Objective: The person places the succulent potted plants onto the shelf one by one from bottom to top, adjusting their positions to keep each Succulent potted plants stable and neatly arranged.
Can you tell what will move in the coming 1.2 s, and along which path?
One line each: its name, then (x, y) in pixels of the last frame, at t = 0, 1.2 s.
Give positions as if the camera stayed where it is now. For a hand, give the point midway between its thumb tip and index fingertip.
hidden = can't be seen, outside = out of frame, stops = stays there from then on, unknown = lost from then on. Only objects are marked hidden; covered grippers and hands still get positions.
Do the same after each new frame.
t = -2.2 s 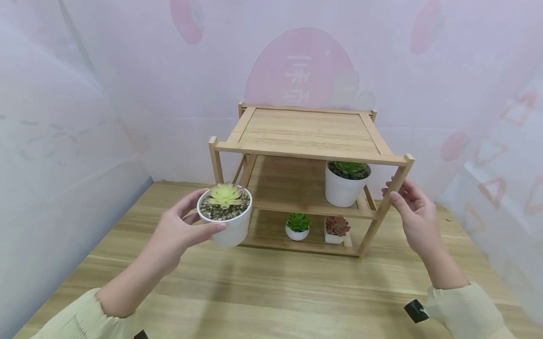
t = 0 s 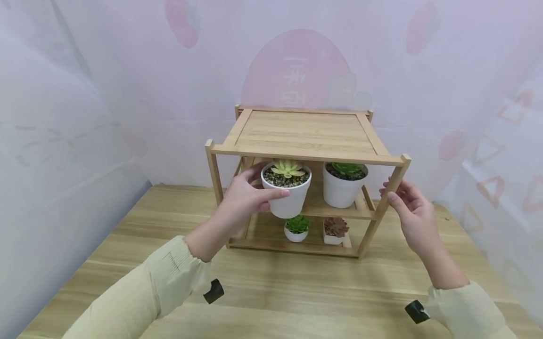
pale green succulent in white pot: (286, 186) (298, 177)
left hand: (271, 175) (285, 164)

